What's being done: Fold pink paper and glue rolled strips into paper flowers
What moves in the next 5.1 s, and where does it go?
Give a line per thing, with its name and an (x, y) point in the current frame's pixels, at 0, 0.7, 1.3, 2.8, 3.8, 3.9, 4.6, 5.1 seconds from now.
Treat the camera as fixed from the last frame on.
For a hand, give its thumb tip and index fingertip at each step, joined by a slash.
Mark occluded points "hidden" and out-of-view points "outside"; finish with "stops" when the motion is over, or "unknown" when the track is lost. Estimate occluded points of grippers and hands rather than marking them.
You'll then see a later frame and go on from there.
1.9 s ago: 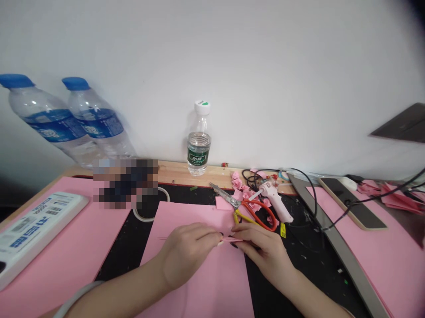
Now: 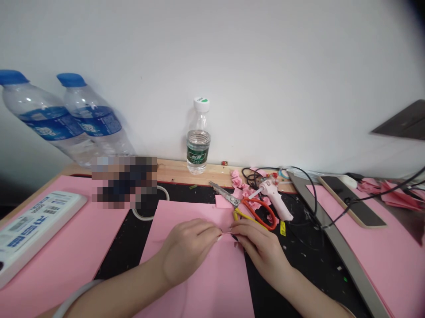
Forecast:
rolled pink paper tube: (224, 233) (223, 234) (223, 230) (228, 236) (227, 233) (227, 232) (220, 221) (219, 220)
left hand: (218, 235)/(224, 236) (218, 236)/(224, 240) (217, 231)/(221, 233) (224, 242)/(228, 242) (221, 238)/(225, 238) (221, 237)/(225, 237) (211, 228)/(218, 227) (212, 225)/(217, 225)
right hand: (240, 235)/(229, 233) (240, 235)/(229, 234) (245, 230)/(235, 228) (236, 237)/(231, 236) (245, 231)/(235, 226) (245, 230)/(236, 225) (256, 221)/(262, 240) (269, 214)/(262, 231)

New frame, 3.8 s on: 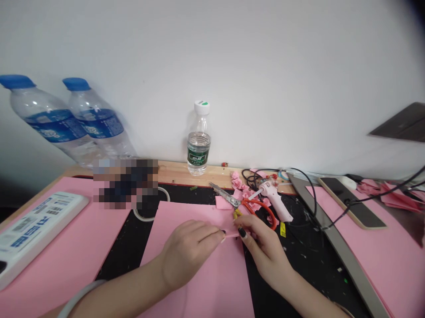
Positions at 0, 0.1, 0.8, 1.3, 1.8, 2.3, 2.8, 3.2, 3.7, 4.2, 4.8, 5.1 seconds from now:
rolled pink paper tube: (227, 234) (227, 233) (220, 222) (219, 221) (222, 226) (226, 239) (226, 239) (227, 242) (224, 231) (219, 220) (215, 209) (212, 217)
left hand: (222, 238)/(226, 239) (221, 237)/(225, 238) (212, 229)/(218, 228) (212, 226)/(217, 226) (213, 231)/(220, 230) (224, 241)/(226, 243) (223, 241)/(228, 242) (226, 242)/(226, 246) (217, 234)/(222, 237) (211, 225)/(218, 224) (204, 216)/(213, 201) (209, 226)/(211, 215)
right hand: (245, 232)/(235, 227) (246, 230)/(236, 226) (256, 222)/(262, 241) (269, 215)/(262, 232) (248, 229)/(247, 227) (238, 240)/(236, 244) (236, 243)/(234, 240) (236, 244)/(234, 249) (263, 222)/(259, 235) (267, 220)/(272, 236) (257, 217)/(252, 221) (258, 219)/(253, 229)

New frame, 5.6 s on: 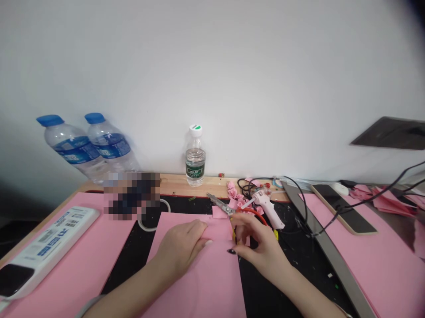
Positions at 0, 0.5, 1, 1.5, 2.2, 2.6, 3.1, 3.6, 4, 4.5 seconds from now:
rolled pink paper tube: (211, 230) (210, 224) (206, 231) (214, 242) (200, 231) (199, 229) (201, 230) (208, 245) (207, 253) (207, 252)
left hand: (207, 236)/(203, 238) (204, 228)/(202, 228) (201, 237)/(202, 229) (208, 245)/(208, 251) (197, 234)/(198, 227) (194, 232)/(196, 226) (196, 236)/(197, 231) (209, 252)/(212, 239) (215, 263)/(212, 249) (212, 254)/(214, 257)
right hand: (232, 242)/(229, 222) (249, 199)/(253, 215) (231, 232)/(227, 224) (216, 248)/(214, 240) (227, 227)/(224, 222) (223, 229)/(226, 234) (237, 217)/(233, 232) (226, 239)/(229, 255) (222, 248)/(222, 265) (224, 254)/(218, 262)

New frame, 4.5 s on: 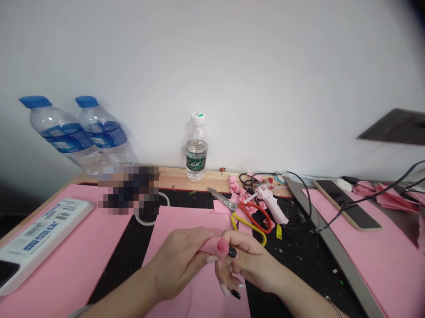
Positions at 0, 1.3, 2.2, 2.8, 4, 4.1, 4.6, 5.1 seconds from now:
rolled pink paper tube: (211, 246) (202, 266) (202, 276) (202, 276) (202, 263) (205, 260) (215, 277) (222, 262)
left hand: (216, 249)/(218, 252) (211, 252)/(197, 284) (216, 263)/(199, 295) (215, 263)/(198, 296) (199, 276)/(210, 257) (202, 279)/(213, 262) (210, 276)/(207, 282) (219, 261)/(222, 274)
right hand: (230, 249)/(223, 258) (227, 259)/(219, 275) (220, 271)/(218, 287) (220, 272)/(217, 287) (242, 237)/(235, 250) (237, 247)/(229, 259) (233, 271)/(226, 276) (236, 262)/(232, 265)

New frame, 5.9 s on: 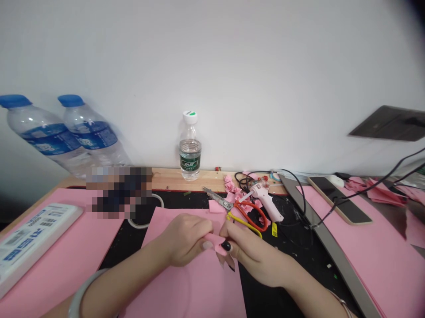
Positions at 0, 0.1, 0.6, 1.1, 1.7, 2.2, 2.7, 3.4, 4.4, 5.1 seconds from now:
rolled pink paper tube: (212, 240) (213, 239) (212, 242) (213, 232) (216, 224) (221, 228) (219, 223) (218, 224) (215, 212) (216, 209)
left hand: (213, 243)/(204, 245) (213, 241)/(203, 244) (212, 246)/(203, 245) (216, 235)/(205, 237) (218, 227)/(211, 223) (225, 235)/(220, 225) (221, 228)/(215, 224) (219, 227)/(213, 226) (206, 213)/(201, 217) (202, 212)/(196, 219)
right hand: (225, 243)/(227, 255) (227, 244)/(228, 254) (223, 243)/(224, 255) (225, 237)/(227, 247) (228, 221)/(233, 246) (232, 224)/(236, 245) (235, 216)/(237, 233) (230, 224)/(235, 239) (252, 205)/(256, 221) (258, 198)/(256, 212)

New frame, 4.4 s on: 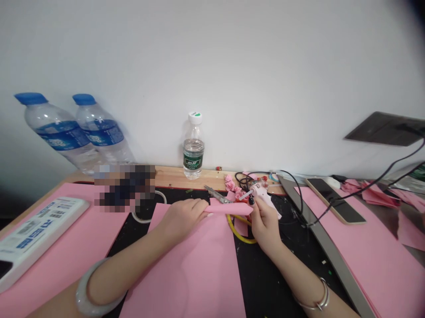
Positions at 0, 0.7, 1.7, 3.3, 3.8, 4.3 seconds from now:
rolled pink paper tube: (216, 208) (217, 206) (177, 185) hidden hidden (166, 198)
pink paper sheet: (190, 267) (190, 267) (190, 267) hidden (205, 195) (229, 199)
red and yellow scissors: (227, 201) (227, 201) (227, 201) (237, 194) hidden hidden
left hand: (208, 209)/(202, 214) (204, 208)/(198, 215) (160, 192)/(162, 193) unknown
right hand: (252, 202)/(255, 217) (258, 196)/(255, 210) (250, 201)/(251, 211) (240, 214)/(239, 195) (249, 200)/(254, 211) (263, 199)/(271, 210)

